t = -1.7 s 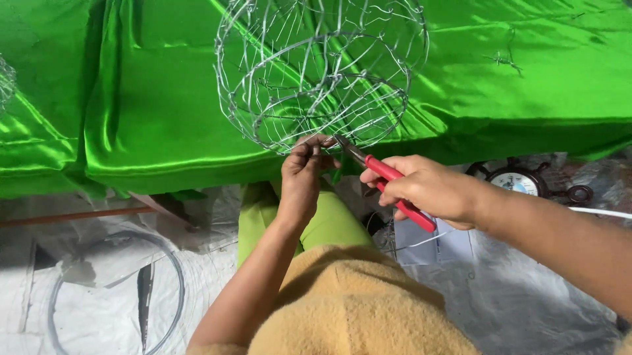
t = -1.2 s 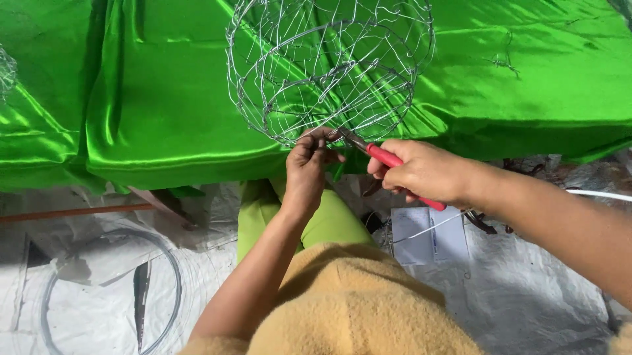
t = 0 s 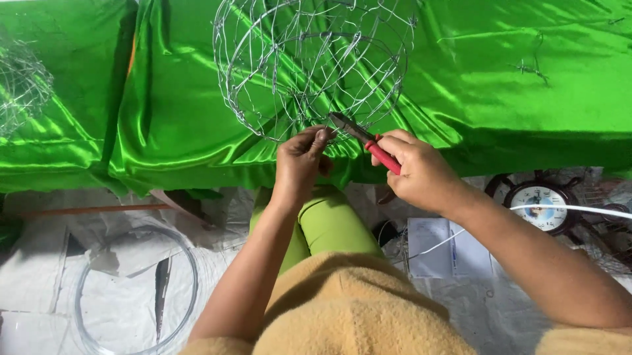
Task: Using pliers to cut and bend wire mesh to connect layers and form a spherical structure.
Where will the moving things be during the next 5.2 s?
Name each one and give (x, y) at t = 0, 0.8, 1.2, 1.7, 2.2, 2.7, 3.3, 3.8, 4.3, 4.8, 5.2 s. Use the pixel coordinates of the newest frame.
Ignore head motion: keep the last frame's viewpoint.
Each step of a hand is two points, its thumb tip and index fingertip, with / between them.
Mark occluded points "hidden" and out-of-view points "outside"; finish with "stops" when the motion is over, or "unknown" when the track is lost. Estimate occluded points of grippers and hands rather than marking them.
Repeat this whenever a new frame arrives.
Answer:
spherical wire mesh frame: (313, 54) (336, 36) (341, 9) (321, 20) (322, 29) (321, 33) (321, 32) (316, 29) (331, 26) (337, 31) (344, 31)
red-handled pliers: (372, 147) (397, 104) (399, 84) (373, 101) (372, 111) (366, 116) (368, 121) (364, 123) (363, 121) (358, 130) (358, 132)
left hand: (322, 130)/(331, 134) (230, 125)/(222, 113) (198, 121)/(185, 95) (335, 96)/(330, 76) (326, 98)/(321, 92) (315, 95)/(331, 69) (327, 101)/(323, 83) (320, 99)/(319, 92) (331, 97)/(328, 89) (330, 91)/(326, 101) (329, 92)/(327, 105)
right hand: (394, 173)/(376, 163) (414, 143)/(397, 128) (418, 125)/(400, 111) (396, 136)/(375, 122) (382, 145)/(369, 130) (377, 152)/(365, 135) (370, 160)/(364, 136) (368, 160)/(361, 137) (359, 164)/(354, 135) (356, 170)/(351, 145) (362, 155)/(351, 141)

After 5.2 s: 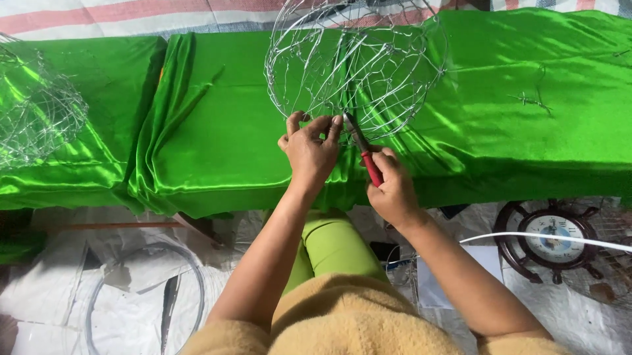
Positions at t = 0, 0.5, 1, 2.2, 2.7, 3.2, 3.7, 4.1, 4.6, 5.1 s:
red-handled pliers: (366, 155) (364, 156) (364, 147) (360, 165) (363, 166) (360, 166) (357, 165) (358, 161) (359, 159) (362, 157)
left hand: (340, 117)/(337, 129) (334, 118)/(336, 129) (326, 113)/(331, 125) (325, 119)/(326, 123) (325, 116)/(329, 124) (325, 121)/(328, 126) (325, 128)/(326, 131) (324, 131)/(325, 132) (323, 116)/(326, 122) (329, 126)/(324, 128)
right hand: (370, 177)/(360, 164) (372, 182)/(360, 162) (376, 164)/(370, 150) (381, 194)/(348, 159) (383, 187)/(355, 155) (373, 188)/(358, 161) (365, 194)/(349, 171) (372, 186)/(355, 173) (373, 175)/(368, 165) (371, 164)/(371, 160)

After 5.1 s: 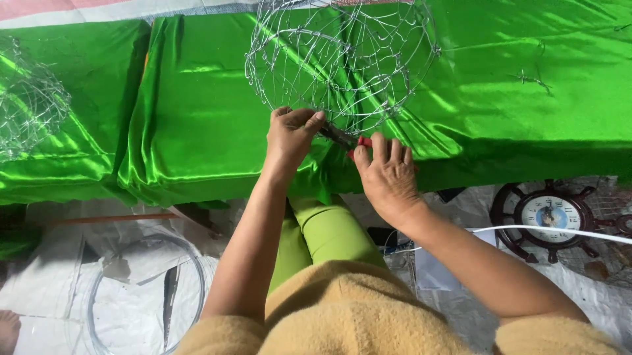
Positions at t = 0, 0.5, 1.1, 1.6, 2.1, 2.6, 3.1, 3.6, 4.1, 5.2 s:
spherical wire mesh frame: (341, 53) (331, 58) (340, 49) (319, 49) (337, 53) (359, 23) (277, 42) (283, 48) (286, 53) (285, 56)
red-handled pliers: (357, 146) (361, 172) (417, 87) (417, 52) (464, 90) (526, 63) (391, 64) (372, 91) (337, 174) (407, 108)
left hand: (321, 114)/(317, 116) (314, 109)/(317, 114) (282, 132)/(287, 136) (187, 163)/(169, 153) (212, 113)/(193, 90) (203, 82)/(193, 69) (213, 123)/(190, 114) (290, 124)/(292, 115) (287, 121)/(292, 117) (286, 121)/(290, 119)
right hand: (365, 153)/(366, 149) (375, 178)/(365, 176) (384, 111)/(395, 97) (372, 83)/(396, 70) (417, 120)/(446, 91) (464, 101)/(508, 75) (359, 93)/(386, 81) (339, 122)/(362, 108) (332, 211)/(324, 171) (394, 141)/(397, 119)

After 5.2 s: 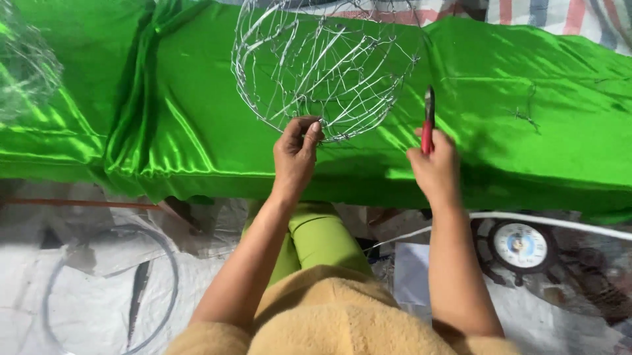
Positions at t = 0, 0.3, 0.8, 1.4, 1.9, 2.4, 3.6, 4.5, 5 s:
red-handled pliers: (429, 126) (413, 130) (417, 131) (421, 131) (413, 168) (354, 181) (355, 167) stops
left hand: (315, 123)/(319, 121) (320, 127)/(323, 123) (328, 130)/(332, 123) (326, 132)/(330, 136) (318, 134)/(324, 132) (323, 130)/(326, 125) (328, 131)/(332, 131) (327, 137)/(332, 134) (325, 136)/(331, 134)
right hand: (412, 157)/(416, 135) (406, 146)/(417, 135) (399, 125)/(397, 126) (416, 141)/(427, 145) (405, 200)/(408, 181) (352, 224)/(344, 185) (356, 215)/(349, 179) (364, 213)/(357, 173) (363, 215)/(352, 174)

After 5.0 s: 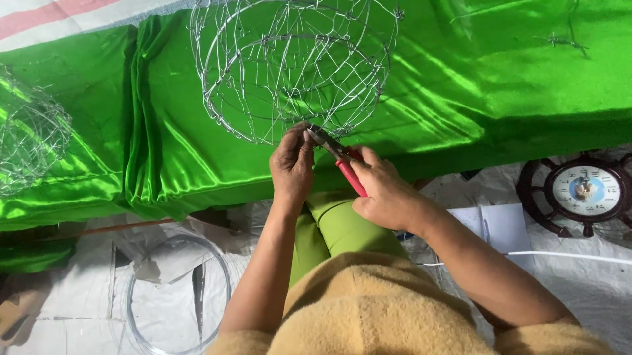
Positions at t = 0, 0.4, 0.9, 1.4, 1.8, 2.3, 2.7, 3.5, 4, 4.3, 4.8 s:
spherical wire mesh frame: (293, 59) (292, 62) (296, 59) (292, 71) (300, 78) (299, 76) (298, 75) (291, 69) (307, 76) (303, 73) (296, 77)
red-handled pliers: (346, 160) (346, 161) (336, 163) (324, 153) (317, 151) (319, 153) (316, 154) (318, 156) (342, 172) (340, 170) (319, 162)
left hand: (306, 133)/(313, 129) (308, 136)/(314, 137) (305, 132)/(313, 130) (295, 125)/(301, 115) (286, 122)/(293, 116) (285, 121)/(293, 119) (284, 123)/(292, 119) (288, 124)/(295, 126) (312, 141)/(321, 141) (311, 148)/(313, 132) (285, 149)/(291, 131)
right hand: (365, 205)/(347, 164) (364, 200)/(350, 165) (353, 212)/(334, 165) (335, 186)/(324, 168) (333, 195)/(319, 164) (331, 192)/(316, 164) (329, 190)/(319, 170) (342, 207)/(326, 165) (361, 217)/(346, 174) (357, 216)/(344, 177) (337, 196)/(326, 186)

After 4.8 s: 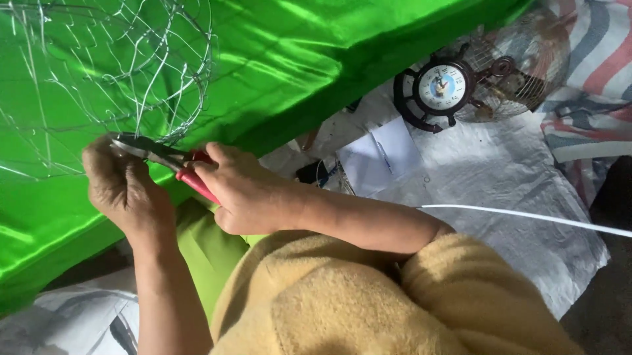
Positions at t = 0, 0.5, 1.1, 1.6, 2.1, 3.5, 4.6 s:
spherical wire mesh frame: (102, 74) (104, 74) (108, 70) (98, 68) (116, 62) (129, 68) (127, 76)
red-handled pliers: (183, 166) (183, 169) (185, 168) (218, 175) (226, 171) (230, 178) (233, 176)
left hand: (136, 164)/(126, 142) (132, 159)/(128, 145) (132, 160)/(127, 141) (160, 158)/(165, 148) (167, 150)/(176, 151) (185, 164)/(182, 152) (180, 161)/(184, 156)
right hand: (220, 196)/(203, 189) (219, 194)/(198, 183) (217, 197)/(203, 189) (256, 206)/(230, 180) (256, 213)/(232, 179) (261, 217)/(229, 179) (260, 215)/(234, 176)

